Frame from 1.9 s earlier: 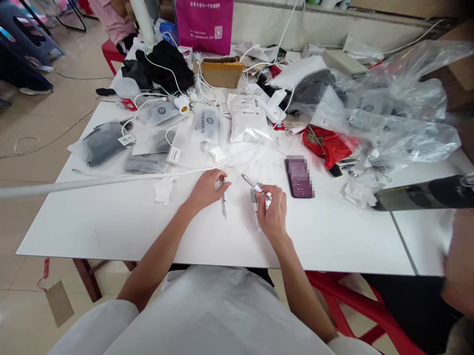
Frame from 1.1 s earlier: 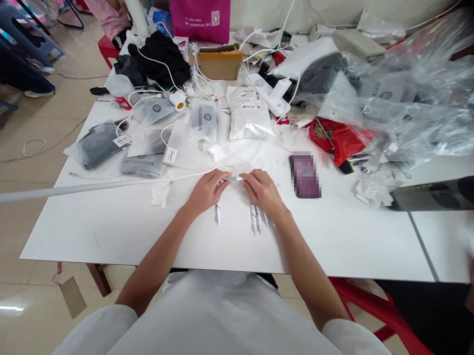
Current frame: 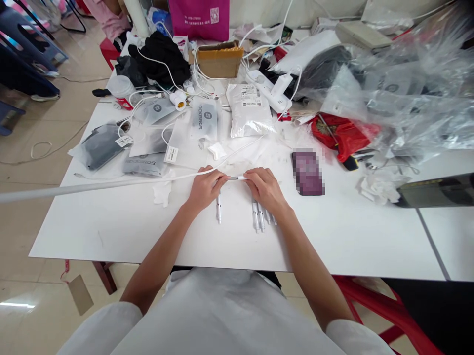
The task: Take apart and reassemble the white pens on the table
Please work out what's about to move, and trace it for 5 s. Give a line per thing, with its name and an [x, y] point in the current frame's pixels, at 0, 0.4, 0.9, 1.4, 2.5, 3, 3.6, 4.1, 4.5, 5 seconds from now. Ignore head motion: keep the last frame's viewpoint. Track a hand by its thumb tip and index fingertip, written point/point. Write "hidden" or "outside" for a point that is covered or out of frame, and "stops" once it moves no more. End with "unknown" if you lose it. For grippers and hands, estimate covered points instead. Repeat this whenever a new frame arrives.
white pen with grey grip: [240, 177] [240, 179] [243, 179] [249, 174] [242, 180] [253, 176] [256, 175] [255, 174] [262, 171] [273, 167]
left hand: [229, 176]/[226, 183] [235, 182]/[235, 180] [228, 179]/[234, 181] [223, 174]/[231, 174] [233, 182]/[234, 180] [232, 184]/[241, 177] [238, 184]/[241, 186] [240, 186]/[241, 183] [239, 184]/[239, 184] [237, 182]/[237, 182]
right hand: [247, 180]/[242, 179] [241, 184]/[237, 176] [244, 181]/[239, 179] [252, 176]/[246, 174] [240, 184]/[237, 178] [246, 180]/[259, 168] [249, 183]/[269, 164] [248, 182]/[266, 164] [254, 178]/[273, 161] [273, 164]/[270, 159]

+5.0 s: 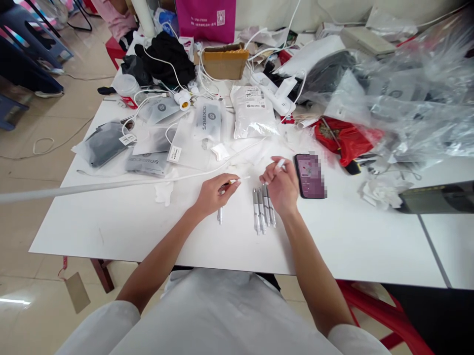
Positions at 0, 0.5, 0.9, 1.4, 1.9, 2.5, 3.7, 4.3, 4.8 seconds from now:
white pen with grey grip: [276, 169] [281, 171] [287, 168] [268, 177] [265, 174] [266, 169] [255, 181] [245, 181] [247, 183]
right hand: [277, 166]/[273, 161] [271, 166]/[270, 170] [282, 163]/[278, 170] [254, 176]/[253, 176] [267, 168]/[254, 165] [277, 163]/[265, 162] [246, 181]/[252, 180] [247, 180]/[247, 187] [244, 184]/[245, 183]

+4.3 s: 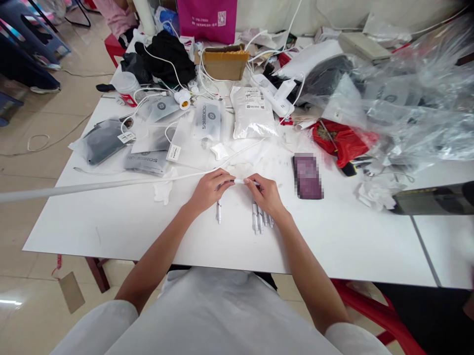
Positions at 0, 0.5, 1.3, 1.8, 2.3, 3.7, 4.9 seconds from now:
white pen with grey grip: [244, 181] [246, 183] [244, 184] [241, 184] [242, 180] [242, 178] [253, 177]
left hand: [234, 183]/[236, 180] [236, 185]/[237, 181] [235, 185]/[238, 183] [235, 185]/[238, 183] [234, 179]/[233, 171] [233, 179]/[229, 174] [240, 187]/[237, 181]
right hand: [246, 180]/[245, 187] [243, 184]/[244, 183] [240, 186]/[241, 186] [242, 186]/[242, 192] [244, 183]/[242, 183] [246, 183]/[243, 182] [267, 169]/[265, 173]

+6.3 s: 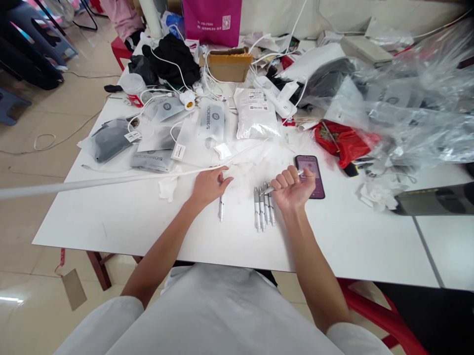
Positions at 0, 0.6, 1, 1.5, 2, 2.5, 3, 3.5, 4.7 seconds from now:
white pen with grey grip: [287, 181] [295, 190] [286, 179] [238, 188] [223, 195] [226, 203] stops
white pen with grey grip: [257, 209] [257, 209] [257, 209] [257, 209] [257, 209] [257, 209] [270, 197] [250, 175] [243, 184]
white pen with grey grip: [221, 200] [223, 197] [222, 198] [217, 201] [214, 206] [217, 210] stops
left hand: [230, 179]/[228, 171] [230, 175]/[229, 171] [231, 178]/[230, 173] [227, 176]/[228, 174] [231, 179]/[230, 179] [234, 183]/[235, 177] [232, 183]/[231, 182] [235, 181]/[231, 173] [237, 176]/[229, 189]
right hand: [307, 165]/[297, 182] [320, 162]/[307, 187] [314, 157]/[298, 181] [237, 202]/[233, 189] [236, 210]/[235, 198] [255, 205]/[262, 204] [269, 199]/[270, 195] [248, 177]/[248, 176] [241, 187]/[241, 184]

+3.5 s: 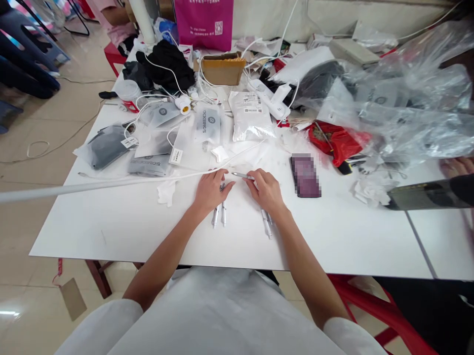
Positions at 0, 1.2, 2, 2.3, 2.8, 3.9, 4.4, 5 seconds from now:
white pen with grey grip: [247, 177] [241, 186] [242, 182] [241, 181] [240, 182] [249, 179] [249, 181] [265, 179]
left hand: [233, 183]/[229, 175] [235, 179]/[227, 191] [239, 186]/[236, 180] [236, 182]/[238, 183] [236, 184]/[237, 182] [232, 180]/[231, 181] [236, 186]/[237, 182] [237, 186]/[239, 186]
right hand: [246, 179]/[246, 177] [239, 189]/[239, 186] [248, 184]/[242, 185] [243, 185]/[239, 181] [243, 186]/[240, 184] [252, 181]/[248, 179] [249, 183]/[245, 182] [260, 180]/[260, 175]

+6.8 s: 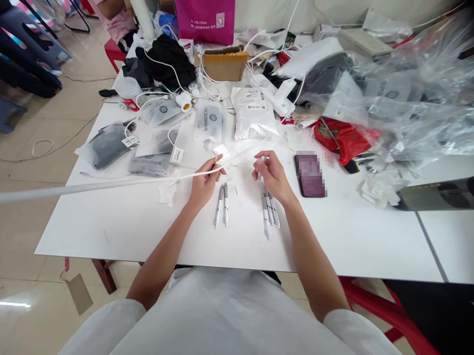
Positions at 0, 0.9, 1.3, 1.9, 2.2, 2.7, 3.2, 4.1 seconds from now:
white pen with grey grip: [262, 170] [271, 166] [277, 166] [253, 173] [253, 173] [247, 178] [254, 165] [247, 172]
left hand: [222, 165]/[225, 156] [237, 175]/[239, 176] [248, 170]/[244, 170] [238, 171]/[234, 171] [239, 172]/[235, 172] [239, 172]/[234, 171] [236, 169]/[239, 164] [242, 174]/[245, 178]
right hand: [258, 159]/[256, 160] [265, 156]/[265, 162] [279, 148]/[273, 156] [242, 172]/[242, 172] [242, 171]/[244, 172] [236, 178]/[238, 179] [253, 164]/[250, 161] [242, 171]/[240, 171]

